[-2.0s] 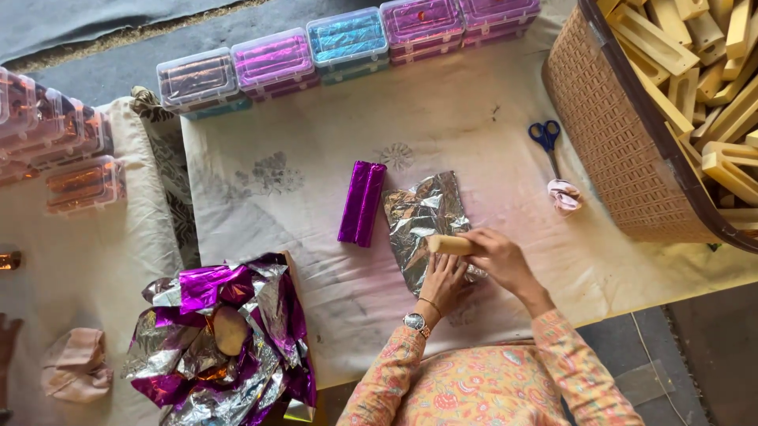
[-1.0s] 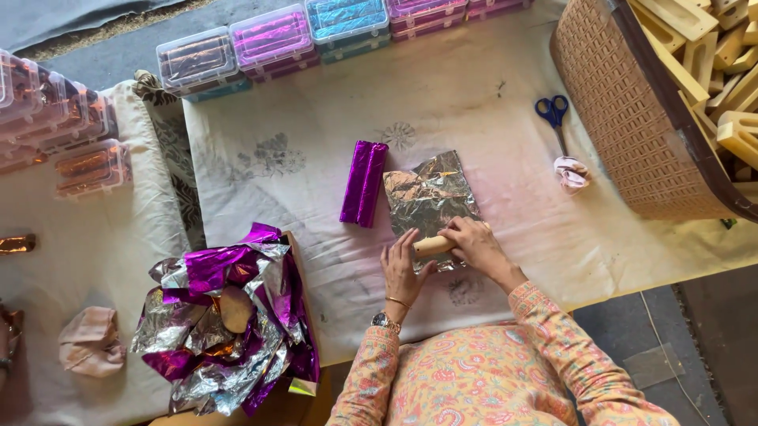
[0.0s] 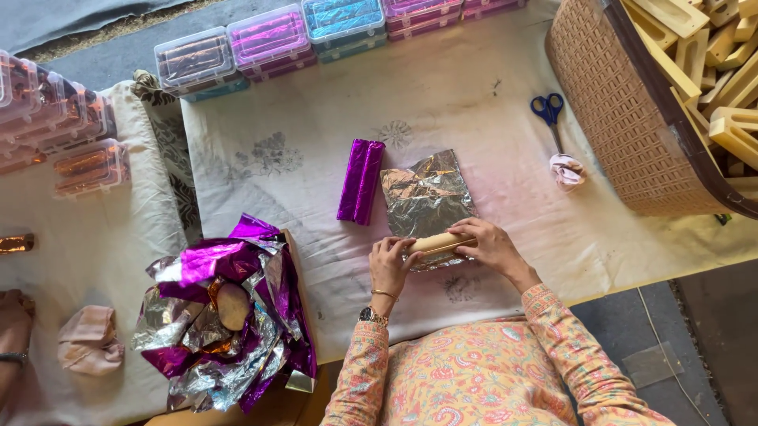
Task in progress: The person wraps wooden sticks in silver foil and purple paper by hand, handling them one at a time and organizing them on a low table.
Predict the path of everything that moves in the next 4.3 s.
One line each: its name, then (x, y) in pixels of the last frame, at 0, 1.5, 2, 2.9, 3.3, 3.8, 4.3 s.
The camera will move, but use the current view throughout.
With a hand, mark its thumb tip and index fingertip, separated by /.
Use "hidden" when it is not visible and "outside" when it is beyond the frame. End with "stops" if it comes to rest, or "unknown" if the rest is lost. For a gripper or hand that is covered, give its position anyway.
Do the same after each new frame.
left hand: (421, 254)/(412, 240) (429, 248)/(427, 244) (430, 239)/(418, 219) (436, 244)/(432, 225) (434, 240)/(430, 224) (432, 245)/(429, 225) (430, 239)/(423, 225)
right hand: (457, 249)/(451, 230) (457, 246)/(452, 227) (458, 232)/(456, 223) (444, 246)/(440, 223) (452, 241)/(444, 220) (451, 242)/(442, 219) (454, 236)/(448, 217)

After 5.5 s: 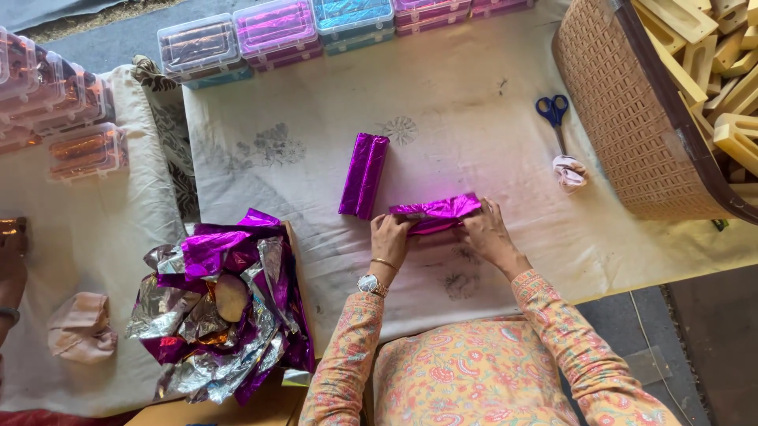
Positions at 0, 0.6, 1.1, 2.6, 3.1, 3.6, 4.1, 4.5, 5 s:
left hand: (418, 236)/(417, 219) (419, 234)/(407, 224) (413, 235)/(395, 213) (418, 227)/(424, 214) stops
right hand: (461, 234)/(466, 224) (461, 232)/(465, 220) (466, 227)/(462, 209) (457, 223)/(458, 202) (460, 221)/(451, 214) (458, 224)/(451, 213) stops

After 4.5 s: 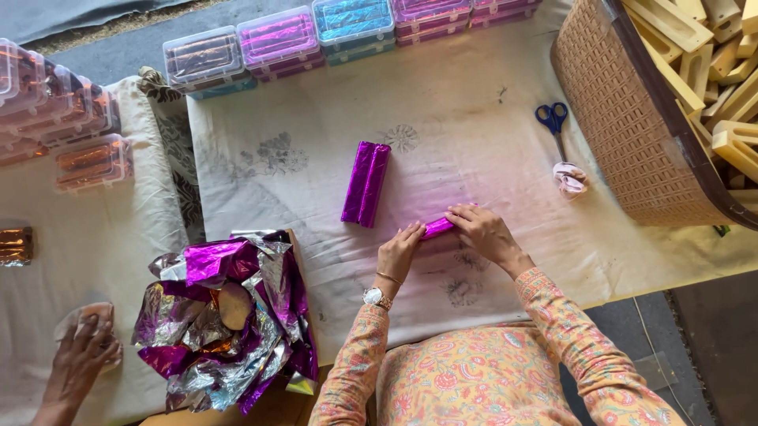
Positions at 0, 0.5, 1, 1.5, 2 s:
silver and purple foil sheet: (438, 226) (436, 228) (436, 212) (411, 190) (395, 191)
left hand: (420, 239)/(423, 224) (428, 244)/(422, 220) (419, 237)/(410, 220) (405, 217)/(393, 207) (394, 212)/(382, 211)
right hand: (459, 231)/(448, 214) (458, 229)/(448, 215) (473, 222)/(481, 197) (476, 224)/(482, 204) (476, 225)/(483, 205)

